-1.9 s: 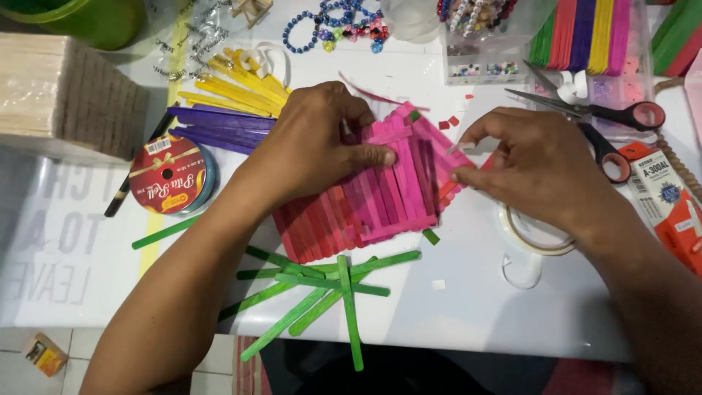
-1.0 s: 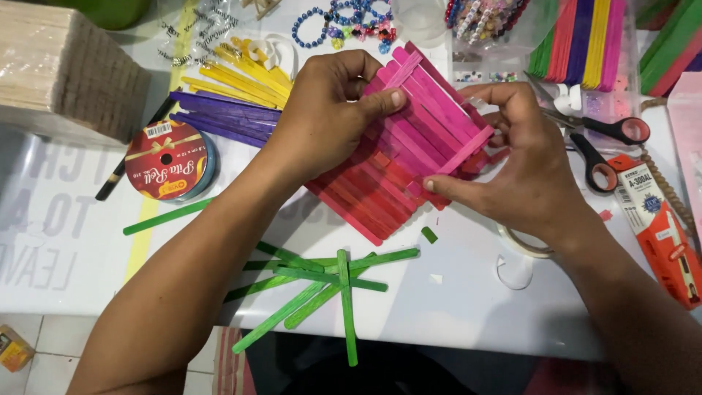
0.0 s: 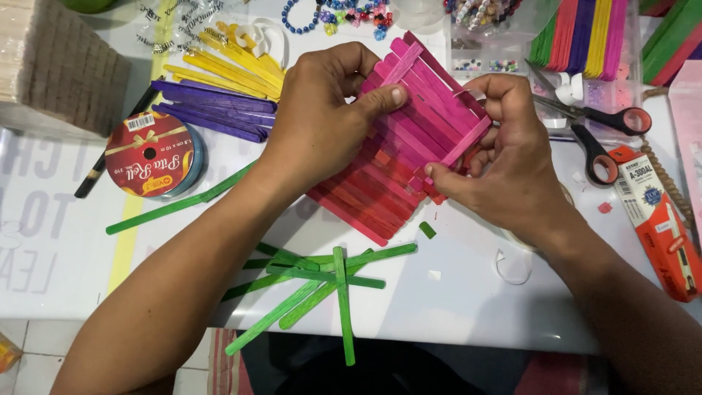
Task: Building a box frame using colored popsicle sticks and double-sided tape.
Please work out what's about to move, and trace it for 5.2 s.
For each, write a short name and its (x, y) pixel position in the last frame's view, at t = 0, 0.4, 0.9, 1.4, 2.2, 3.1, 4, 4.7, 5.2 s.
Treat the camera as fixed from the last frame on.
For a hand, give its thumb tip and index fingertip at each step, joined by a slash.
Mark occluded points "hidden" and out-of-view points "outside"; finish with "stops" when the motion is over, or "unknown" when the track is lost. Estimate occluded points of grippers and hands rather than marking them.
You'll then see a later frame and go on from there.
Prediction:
large pink and red popsicle stick panel: (395, 143) (389, 142) (352, 184) (366, 193) (366, 198) stops
short strip of white tape: (469, 93) (468, 96) (467, 139) (443, 160) (443, 165) (451, 166) (447, 168) (457, 155) (453, 150)
left hand: (407, 91)/(381, 100) (407, 88)/(378, 99) (404, 138)/(386, 133) (416, 152)/(391, 145) (413, 159)/(386, 149) (421, 163)/(419, 164) (430, 166)/(427, 175) (431, 159)/(434, 159) (422, 154)/(433, 152)
right hand: (426, 166)/(468, 102) (431, 166)/(457, 105) (470, 131)/(465, 134) (446, 162)/(455, 170) (449, 165)/(461, 177) (452, 162)/(464, 174) (461, 166)/(470, 175) (476, 151)/(463, 148) (441, 165)/(447, 153)

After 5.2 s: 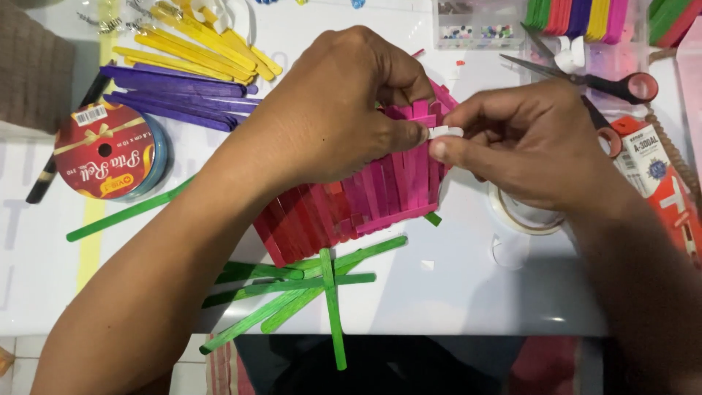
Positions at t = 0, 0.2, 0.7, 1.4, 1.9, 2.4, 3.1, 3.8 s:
large pink and red popsicle stick panel: (351, 194) (354, 197) (355, 197) (350, 197) (355, 199) (345, 177) (306, 175) (309, 181)
short strip of white tape: (444, 132) (448, 137) (451, 136) (444, 144) (450, 138) (436, 107) (379, 103) (380, 119)
left hand: (409, 138)/(422, 135) (416, 146)/(420, 143) (415, 146)/(418, 141) (400, 161)/(388, 144) (428, 140)/(418, 146) (425, 113)/(403, 119) (363, 103)/(362, 87) (351, 114)/(370, 103)
right hand: (432, 148)/(438, 134) (431, 147)/(442, 148) (431, 141)/(446, 148) (432, 170)/(446, 151) (430, 162)/(444, 147) (439, 161)/(428, 139) (447, 222)/(424, 204) (453, 233)/(434, 220)

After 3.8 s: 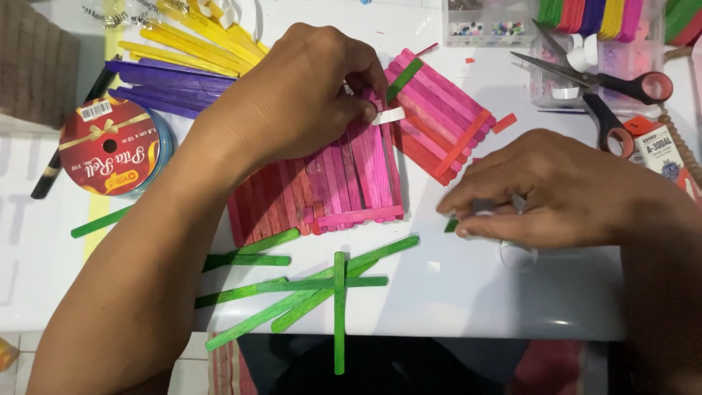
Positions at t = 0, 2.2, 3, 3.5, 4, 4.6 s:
bunch of green popsicle sticks: (304, 284) (304, 284) (279, 282) (306, 295) (298, 333) (141, 188)
right hand: (461, 232)/(441, 219) (382, 315)/(371, 287) (323, 297)/(312, 270) (347, 300)/(347, 270) (474, 139)/(489, 125) (524, 85)/(544, 70)

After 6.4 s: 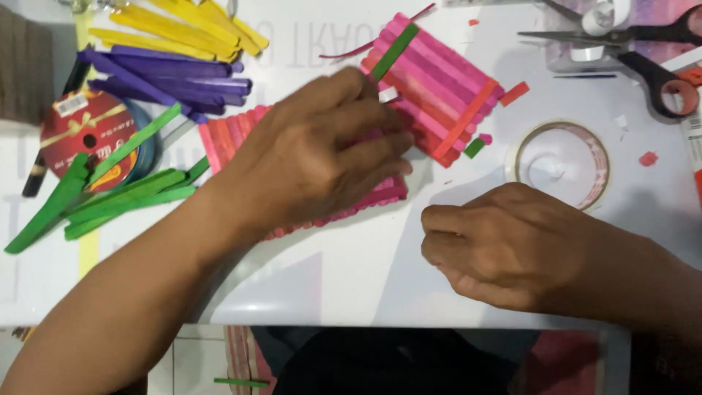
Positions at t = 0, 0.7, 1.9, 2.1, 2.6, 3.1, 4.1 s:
looped white tape backing scraps: (603, 15) (603, 15) (603, 15) outside (630, 75) (582, 75) (582, 75)
left hand: (419, 156)/(402, 138) (280, 345)/(300, 330) (272, 166)/(247, 145) (414, 95)/(382, 71) (388, 74)/(380, 54) (385, 77)/(375, 59) (383, 69)/(370, 64)
right hand: (446, 259)/(478, 268) (435, 254)/(428, 258) (650, 51)/outside (590, 54)/(592, 50) (626, 73)/(622, 51) outside/(620, 5) (654, 35)/(631, 20)

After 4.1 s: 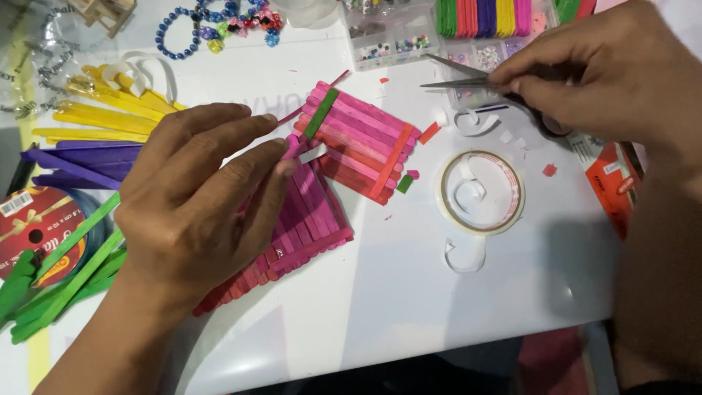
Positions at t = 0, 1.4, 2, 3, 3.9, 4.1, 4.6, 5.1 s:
large pink and red popsicle stick panel: (290, 228) (290, 228) (290, 228) (290, 228) (263, 224) (263, 215) (258, 240) (171, 296)
small pink stick panel with green crossbar: (358, 143) (358, 143) (358, 143) (358, 143) (358, 143) (351, 135) (351, 125) (351, 125)
roll of double-sided tape: (479, 191) (479, 191) (479, 191) (479, 191) (479, 191) (479, 191) (479, 191) (424, 202)
short strip of white tape: (313, 154) (313, 154) (313, 154) (313, 154) (313, 154) (315, 151) (325, 178) hidden
left hand: (292, 151)/(282, 148) (278, 140)/(266, 142) (284, 143)/(269, 146) (244, 124)/(233, 131) (330, 245)/(282, 131) (329, 286)/(284, 129) (342, 291)/(288, 131) (368, 272)/(362, 176)
right hand: (517, 85)/(497, 76) (516, 118)/(498, 96) (482, 152)/(472, 154) (464, 144)/(460, 131) (423, 174)/(424, 118) (370, 203)/(375, 138) (467, 168)/(469, 132) (440, 171)/(437, 162)

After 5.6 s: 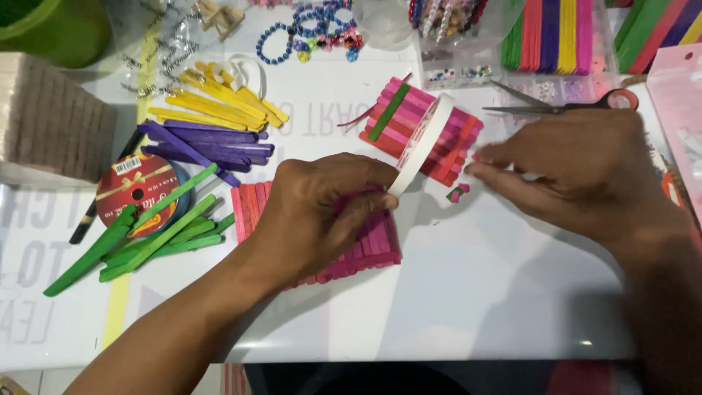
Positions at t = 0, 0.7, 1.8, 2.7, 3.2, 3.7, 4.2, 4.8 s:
roll of double-sided tape: (421, 146) (450, 211) (440, 217) (422, 182) (429, 179) (433, 218) (427, 224) (414, 212)
left hand: (397, 196)/(390, 195) (438, 262)/(439, 236) (420, 264)/(418, 243) (422, 235)/(428, 176) (438, 255)/(437, 220) (445, 283)/(428, 197) (443, 295)/(429, 189) (435, 278)/(406, 155)
right hand: (473, 154)/(489, 158) (454, 231)/(442, 203) (449, 255)/(447, 240) (435, 232)/(447, 205) (431, 227)/(441, 211) (427, 266)/(438, 222) (428, 246)/(432, 221) (482, 225)/(470, 175)

